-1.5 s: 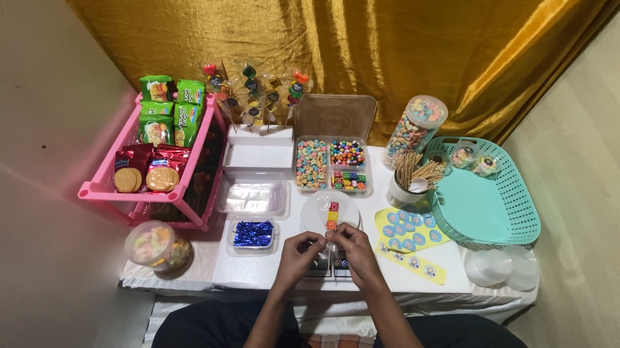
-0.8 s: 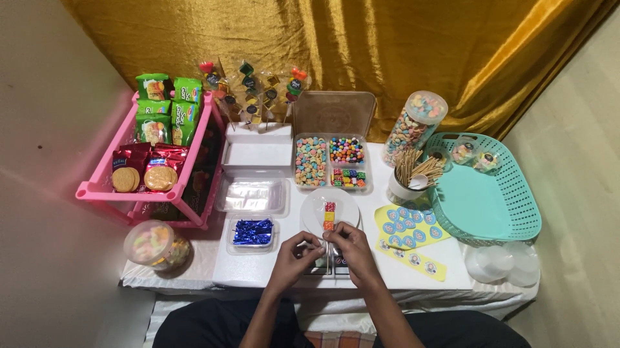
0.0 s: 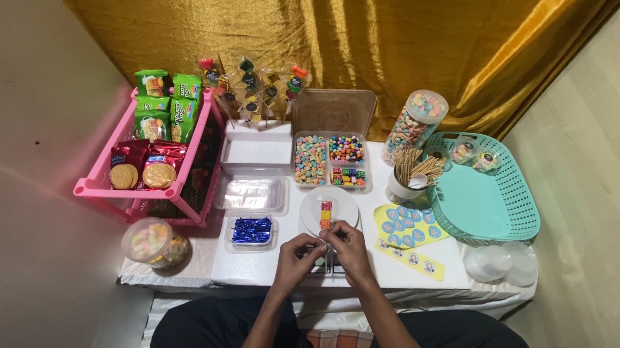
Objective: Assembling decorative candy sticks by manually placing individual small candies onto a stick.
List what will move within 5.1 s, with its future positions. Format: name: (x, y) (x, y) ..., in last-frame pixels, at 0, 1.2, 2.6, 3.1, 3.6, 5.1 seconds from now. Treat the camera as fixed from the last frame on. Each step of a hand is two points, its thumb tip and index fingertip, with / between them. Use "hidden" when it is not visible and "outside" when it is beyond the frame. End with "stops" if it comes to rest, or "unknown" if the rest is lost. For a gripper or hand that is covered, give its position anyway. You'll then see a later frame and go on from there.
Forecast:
dice candy skewer in clear wrapper: (325, 223) (319, 229) (310, 234) (307, 243) stops
left hand: (325, 251)/(325, 249) (310, 248)/(321, 255) (316, 230)/(308, 222) (308, 223)/(309, 223) (306, 216)/(305, 215) (313, 260)/(310, 248)
right hand: (324, 235)/(327, 241) (319, 243)/(317, 239) (307, 252)/(317, 252) (307, 261)/(315, 257) (308, 258)/(316, 256) (303, 254)/(313, 254)

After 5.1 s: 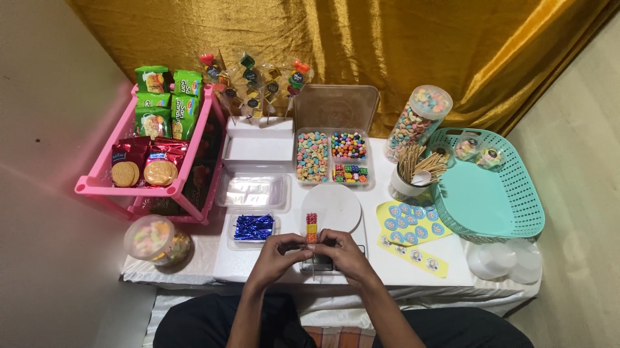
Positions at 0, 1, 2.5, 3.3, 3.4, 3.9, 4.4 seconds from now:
dice candy skewer in clear wrapper: (311, 237) (312, 234) (310, 232) (286, 211) stops
left hand: (315, 257)/(311, 245) (310, 248)/(309, 247) (310, 246)/(314, 241) (289, 225)/(290, 222) (290, 223)/(290, 220) (287, 223)/(286, 223) (282, 227)/(285, 221)
right hand: (304, 252)/(314, 252) (315, 249)/(312, 251) (315, 246)/(319, 242) (288, 221)/(291, 228) (291, 223)/(290, 232) (265, 215)/(271, 223) (274, 217)/(286, 221)

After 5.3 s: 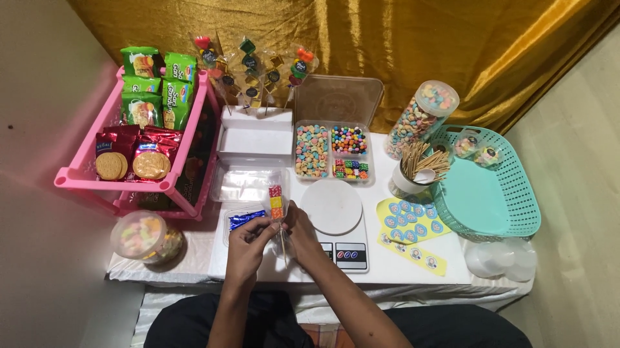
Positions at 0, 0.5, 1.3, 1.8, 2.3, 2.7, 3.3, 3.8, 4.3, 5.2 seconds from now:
dice candy skewer in clear wrapper: (277, 212) (273, 213) (270, 211) (288, 214) (308, 223) (312, 225) (313, 226) stops
blue metallic twist tie: hidden hidden hidden (322, 220) (312, 232) (311, 234) (310, 234) (314, 239) stops
left hand: (277, 228)/(281, 221) (275, 229)/(277, 221) (271, 226)/(274, 218) (290, 229)/(291, 224) (306, 238)/(308, 232) (309, 242)/(312, 236) (310, 241)/(313, 238) stops
right hand: (267, 218)/(280, 217) (272, 224)/(284, 230) (280, 227)/(276, 223) (335, 223)/(329, 220) (319, 242)/(317, 232) (318, 243)/(318, 238) (317, 242)/(317, 238) (315, 244)/(319, 242) stops

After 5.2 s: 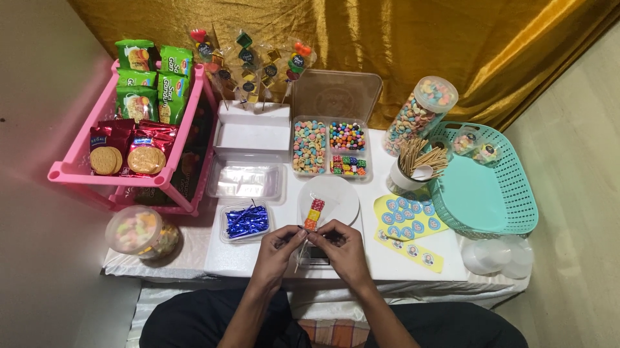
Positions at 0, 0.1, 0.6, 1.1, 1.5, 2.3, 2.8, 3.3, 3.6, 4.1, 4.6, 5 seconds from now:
dice candy skewer in clear wrapper: (311, 223) (307, 222) (307, 221) (318, 238) (339, 257) (331, 235) (321, 227) (312, 220) (309, 221) (310, 221) (314, 228) (318, 232)
blue metallic twist tie: (308, 232) (307, 231) (308, 233) (314, 249) hidden hidden (313, 237) (308, 229) (307, 231) (308, 232) (311, 239) (314, 243)
left hand: (305, 236)/(311, 234) (302, 235)/(307, 233) (300, 234)/(306, 233) (310, 249)/(313, 252) (328, 267)/(335, 260) (324, 248)/(326, 247) (311, 243)/(316, 238) (300, 233)/(308, 232) (300, 233)/(306, 230) (301, 233)/(306, 231) (305, 237)/(312, 237) (308, 240)/(314, 237)
right hand: (310, 240)/(314, 239) (314, 239)/(314, 236) (317, 239)/(316, 237) (326, 243)/(323, 227) (317, 250)/(317, 247) (321, 245)/(320, 227) (313, 244)/(308, 237) (310, 245)/(306, 239) (312, 241)/(309, 237) (315, 239)/(313, 235) (319, 241)/(313, 230) (320, 243)/(314, 233)

